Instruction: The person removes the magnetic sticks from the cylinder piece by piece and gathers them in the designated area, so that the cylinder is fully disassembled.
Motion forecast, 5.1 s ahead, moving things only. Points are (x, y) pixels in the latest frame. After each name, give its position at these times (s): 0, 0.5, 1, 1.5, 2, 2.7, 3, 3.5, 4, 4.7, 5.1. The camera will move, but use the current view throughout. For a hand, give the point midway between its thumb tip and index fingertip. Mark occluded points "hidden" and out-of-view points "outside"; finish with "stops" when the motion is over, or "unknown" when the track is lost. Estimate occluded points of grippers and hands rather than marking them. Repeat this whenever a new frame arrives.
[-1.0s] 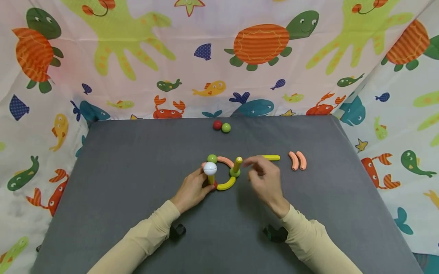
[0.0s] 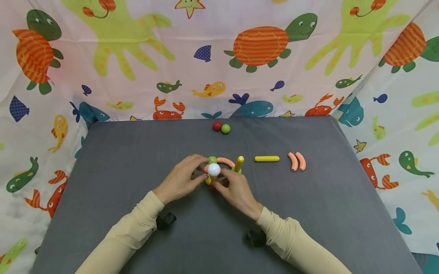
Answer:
pink curved stick: (206, 167) (206, 168) (206, 167) (202, 162) (198, 151) (211, 152) (215, 154) (282, 133) (283, 157) (289, 163) (289, 163)
left hand: (210, 169) (212, 170) (212, 167) (207, 164) (200, 150) (210, 150) (217, 155) (203, 153) (202, 158) (208, 169) (218, 182)
right hand: (214, 179) (214, 178) (214, 178) (216, 178) (215, 179) (235, 155) (220, 156) (279, 132) (286, 160) (263, 163) (227, 169)

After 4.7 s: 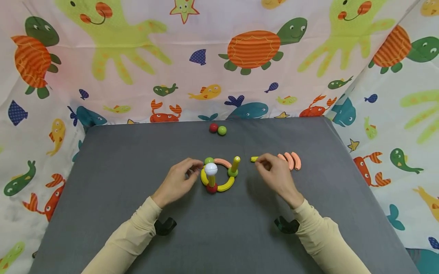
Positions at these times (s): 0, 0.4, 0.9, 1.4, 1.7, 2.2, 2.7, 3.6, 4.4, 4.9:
white ball: (211, 169) (211, 169) (214, 171) (216, 173) (216, 174) (236, 143) (241, 144) (228, 134) stops
yellow straight stick: (235, 164) (235, 164) (235, 164) (235, 164) (235, 164) (235, 164) (235, 164) (235, 164) (236, 164) (220, 155)
green ball: (209, 161) (209, 161) (209, 161) (209, 161) (209, 161) (209, 161) (209, 161) (209, 161) (208, 166) (195, 173)
green ball: (233, 172) (233, 172) (233, 172) (233, 172) (233, 172) (233, 172) (233, 172) (233, 172) (234, 172) (218, 164)
pink curved stick: (223, 162) (223, 162) (223, 162) (223, 162) (223, 162) (223, 162) (223, 162) (223, 162) (222, 163) (204, 164)
yellow curved stick: (227, 185) (227, 185) (227, 185) (227, 185) (227, 185) (227, 185) (227, 185) (227, 185) (226, 176) (225, 171)
yellow curved stick: (204, 177) (205, 180) (204, 173) hidden hidden hidden hidden hidden (210, 186) (211, 190)
left hand: (204, 169) (215, 182) (220, 186) (217, 179) (218, 178) (220, 183) (220, 183) (220, 182) (213, 186) (214, 191)
right hand: (258, 162) (223, 168) (212, 171) (214, 173) (214, 173) (237, 141) (244, 142) (252, 150) (218, 191) (221, 188)

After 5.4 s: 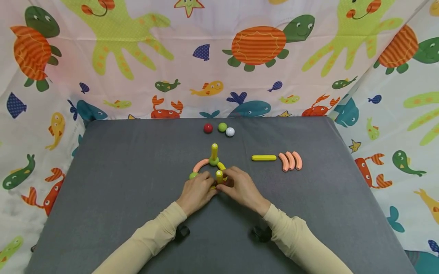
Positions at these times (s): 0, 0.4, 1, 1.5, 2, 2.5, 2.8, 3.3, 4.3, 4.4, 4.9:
yellow straight stick: (219, 177) (220, 176) (221, 172) (258, 159) (262, 163) stops
yellow straight stick: (214, 151) (215, 152) (215, 152) (215, 152) (215, 152) (215, 152) (215, 152) (215, 153) (213, 160) (214, 157) (246, 156)
red ball: hidden hidden hidden (220, 185) (221, 185) (220, 186) (220, 186) (222, 186) hidden hidden (233, 185)
green ball: (193, 176) (193, 176) (193, 176) (193, 176) (193, 176) (193, 176) hidden hidden (206, 194) stops
pink curved stick: (200, 164) (200, 164) (200, 164) (200, 164) (200, 164) (200, 164) (200, 164) (204, 163) (204, 182) stops
yellow curved stick: (213, 187) hidden hidden hidden hidden hidden (207, 189) (208, 191) (222, 197) stops
left hand: (219, 188) (220, 187) (221, 187) (221, 185) (221, 186) (219, 183) (206, 173) (204, 171) (210, 174) stops
right hand: (220, 181) (221, 182) (223, 178) (263, 161) (268, 159) (249, 166) (229, 174) (224, 171) (213, 165) (213, 164) (247, 160)

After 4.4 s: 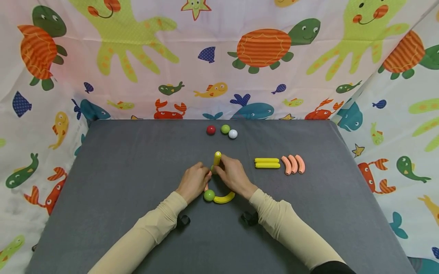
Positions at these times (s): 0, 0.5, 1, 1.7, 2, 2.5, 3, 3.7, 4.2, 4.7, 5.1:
yellow straight stick: (217, 159) (249, 158) (269, 171) stops
green ball: (209, 196) (209, 195) (209, 195) (209, 195) (208, 197) (213, 202) hidden hidden hidden hidden (205, 180)
green ball: (214, 170) (215, 169) (215, 169) (215, 169) (213, 170) (208, 175) (209, 169) (220, 164) stops
pink curved stick: (207, 183) (206, 185) (206, 185) (206, 186) (205, 187) (203, 182) (201, 177) (208, 167) stops
yellow curved stick: (224, 199) (224, 199) (224, 199) (224, 199) (224, 199) (228, 198) (226, 194) (222, 192) (222, 193) (220, 194) (213, 193)
left hand: (212, 176) (213, 175) (213, 175) (213, 176) (210, 177) (213, 183) (226, 195) (223, 194) (223, 193) (222, 194) (209, 181)
right hand: (216, 166) (250, 162) (280, 170) (251, 175) (234, 185) (232, 182) (230, 184) (225, 190) (225, 191) (228, 187) (229, 186)

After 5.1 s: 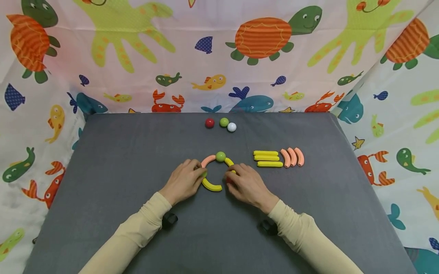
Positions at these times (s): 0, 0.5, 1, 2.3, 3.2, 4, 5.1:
green ball: (204, 174) (209, 182) (212, 183) hidden (209, 182) (209, 182) (224, 185)
green ball: (220, 157) (213, 157) (213, 157) (213, 157) (213, 157) (213, 157) (200, 170)
pink curved stick: (207, 160) (206, 164) (206, 164) (207, 162) (204, 168) (204, 168) (214, 187)
yellow curved stick: (230, 163) (226, 159) (209, 159) stops
yellow curved stick: (211, 186) (222, 188) (216, 187) (218, 175) (151, 157) (148, 161) (148, 161)
left hand: (208, 175) (214, 182) (216, 182) (219, 179) (154, 157) (193, 162) (220, 187)
right hand: (227, 180) (232, 174) (219, 188) (222, 173) (232, 163) (221, 171) (222, 185)

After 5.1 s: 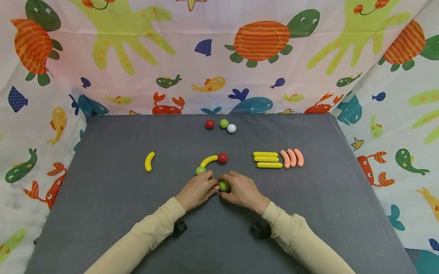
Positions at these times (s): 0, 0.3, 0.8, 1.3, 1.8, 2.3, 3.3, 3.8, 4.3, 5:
red ball: (222, 158) (222, 158) (222, 158) (222, 158) (222, 158) (222, 158) (222, 158) (216, 155) (204, 156) (205, 158)
green ball: (224, 186) (224, 186) (224, 186) (231, 181) (230, 142) (228, 140) (218, 127) stops
green ball: (200, 171) (200, 171) (201, 171) (200, 170) (200, 171) (200, 171) (202, 171) (203, 176) (208, 181) (210, 182)
yellow curved stick: (209, 160) (209, 160) (209, 160) (209, 160) (209, 160) (209, 160) (209, 160) (204, 159) (198, 163) (199, 164)
left hand: (220, 188) (220, 189) (220, 188) (218, 188) (219, 189) (218, 189) (206, 170) (207, 175) (214, 182) (216, 183)
right hand: (222, 186) (220, 187) (221, 186) (228, 179) (232, 140) (231, 139) (218, 179) (219, 184) (220, 182) (217, 184)

